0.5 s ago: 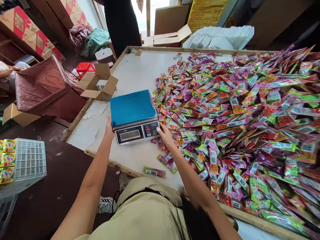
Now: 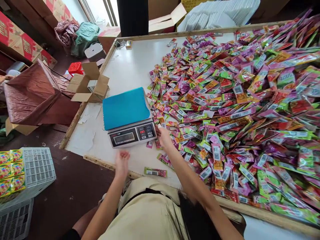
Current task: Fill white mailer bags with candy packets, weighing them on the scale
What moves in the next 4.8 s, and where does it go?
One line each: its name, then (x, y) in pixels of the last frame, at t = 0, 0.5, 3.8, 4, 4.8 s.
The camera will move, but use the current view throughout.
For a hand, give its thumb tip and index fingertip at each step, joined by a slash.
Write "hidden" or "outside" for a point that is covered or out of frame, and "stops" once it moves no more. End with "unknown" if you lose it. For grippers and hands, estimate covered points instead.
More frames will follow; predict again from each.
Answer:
digital scale with blue top: (129, 117) (125, 117) (124, 124) stops
left hand: (115, 150)/(120, 150) (118, 142)/(130, 138) unknown

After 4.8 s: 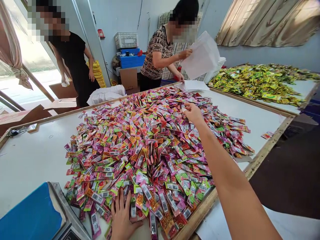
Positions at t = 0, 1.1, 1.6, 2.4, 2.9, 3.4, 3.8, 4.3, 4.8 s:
white bubble mailer bag: hidden hidden hidden (151, 116) (158, 146) (146, 228) (149, 216) outside (123, 237)
left hand: (137, 221)/(128, 192) (137, 224)/(129, 188) (143, 231)/(129, 198) (133, 219)/(131, 203) (122, 213)/(129, 193) outside/(127, 236) (124, 238)/(113, 213) (126, 207)/(120, 216) (115, 199)/(110, 197)
right hand: (182, 110)/(183, 106) (161, 119)/(168, 105) unknown

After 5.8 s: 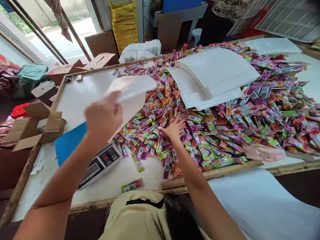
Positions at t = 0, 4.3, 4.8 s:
white bubble mailer bag: (129, 99) hidden (145, 162)

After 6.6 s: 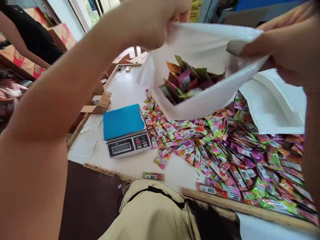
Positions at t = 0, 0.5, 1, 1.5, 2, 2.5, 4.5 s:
white bubble mailer bag: hidden (110, 102) (131, 111) (135, 113) (135, 113) (130, 111) (126, 115)

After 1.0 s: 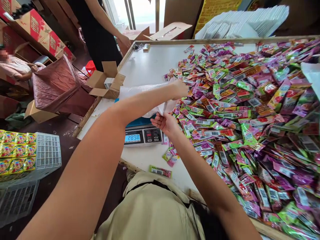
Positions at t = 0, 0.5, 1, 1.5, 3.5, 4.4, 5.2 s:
white bubble mailer bag: (146, 100) (150, 103) (150, 103) (144, 99) (140, 104) stops
small bunch of candy packets: hidden hidden hidden hidden hidden (199, 101) (232, 103)
right hand: (160, 113)/(158, 114) (183, 116)/(187, 125) (187, 100)/(187, 104) (145, 101)/(142, 98) unknown

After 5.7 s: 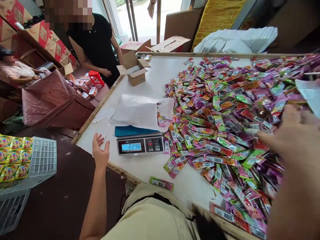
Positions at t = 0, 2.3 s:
white bubble mailer bag: (142, 112) (133, 46)

